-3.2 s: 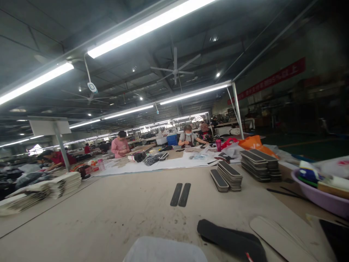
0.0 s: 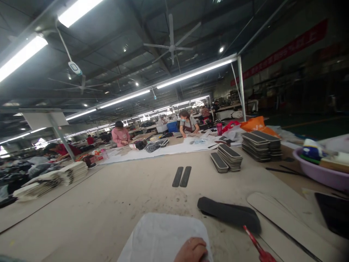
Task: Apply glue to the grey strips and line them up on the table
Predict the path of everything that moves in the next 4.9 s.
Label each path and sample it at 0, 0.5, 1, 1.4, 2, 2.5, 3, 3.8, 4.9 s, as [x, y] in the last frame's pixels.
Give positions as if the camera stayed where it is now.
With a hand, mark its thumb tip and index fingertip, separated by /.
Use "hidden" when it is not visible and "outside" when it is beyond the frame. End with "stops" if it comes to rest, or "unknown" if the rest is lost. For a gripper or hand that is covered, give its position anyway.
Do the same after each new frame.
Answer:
dark grey rounded strip: [229, 213] [229, 213] [229, 210] [228, 207] outside [227, 256] stops
left hand: [209, 261]/[210, 255] [209, 220]/[210, 210] unknown

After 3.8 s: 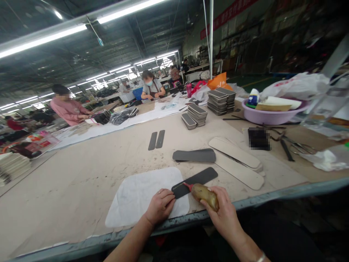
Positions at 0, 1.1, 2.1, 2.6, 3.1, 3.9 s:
glue bottle with red nozzle: [203, 194] [206, 197] [228, 194] [211, 201] [202, 206] [214, 195]
right hand: [205, 201]/[208, 190] [208, 201]/[213, 190] [227, 198]/[235, 188] [213, 205]/[218, 193] [203, 211]/[206, 197] [216, 199]/[220, 189]

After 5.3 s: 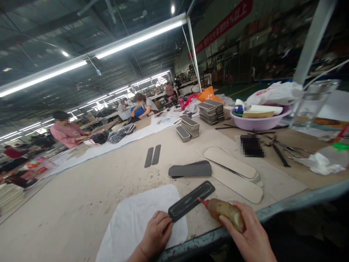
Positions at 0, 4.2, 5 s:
glue bottle with red nozzle: [224, 213] hidden [243, 205]
dark grey rounded strip: [191, 201] [166, 150] [167, 150]
left hand: [169, 224]/[173, 222] [167, 159]/[168, 160] [175, 175]/[176, 169]

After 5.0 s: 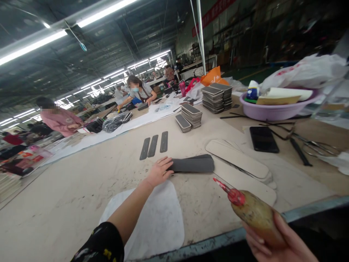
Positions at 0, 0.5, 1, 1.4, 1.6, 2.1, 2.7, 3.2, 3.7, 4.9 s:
glue bottle with red nozzle: [255, 215] [251, 216] [254, 216] [249, 216] [250, 217] [254, 218] [233, 216] [231, 218] [227, 215] [200, 229]
dark grey rounded strip: [190, 164] [194, 165] [192, 164] [192, 164] [191, 165] [190, 168] [186, 214] [182, 216] [183, 217] [185, 212]
left hand: [172, 171]/[173, 164] [179, 165]/[179, 167] [175, 172]/[177, 165] [174, 170]/[175, 170] [174, 169]/[175, 170] [164, 177]/[165, 177] [161, 229]/[166, 222] [148, 226]/[149, 222] [153, 227]/[156, 224] [157, 238]/[163, 233]
right hand: [273, 217]/[265, 219] [269, 217]/[261, 215] [274, 218]/[266, 216] [267, 217]/[260, 216] [266, 218]/[259, 217] [274, 220]/[263, 216] [248, 221]/[245, 217] [243, 220]/[241, 217] [237, 220]/[235, 217] [202, 238]/[211, 217]

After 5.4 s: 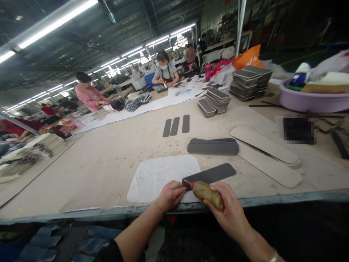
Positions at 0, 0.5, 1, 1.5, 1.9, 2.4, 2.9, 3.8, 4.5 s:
glue bottle with red nozzle: [207, 194] [225, 191] [256, 185] [225, 193] [211, 196] [233, 199] [260, 193] [265, 184] [250, 193]
right hand: [209, 201]/[212, 189] [226, 197]/[231, 185] [255, 189]/[266, 180] [225, 198]/[233, 188] [212, 202]/[216, 191] [234, 203]/[239, 192] [259, 198]/[271, 188] [263, 187]/[276, 179] [250, 197]/[258, 187]

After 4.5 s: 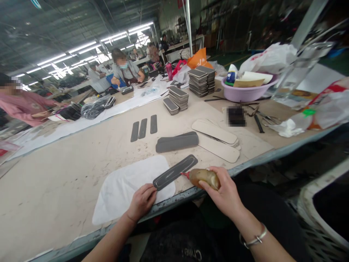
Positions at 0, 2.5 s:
dark grey rounded strip: [175, 172] [125, 136]
left hand: [154, 194]/[157, 191] [125, 146]/[127, 147]

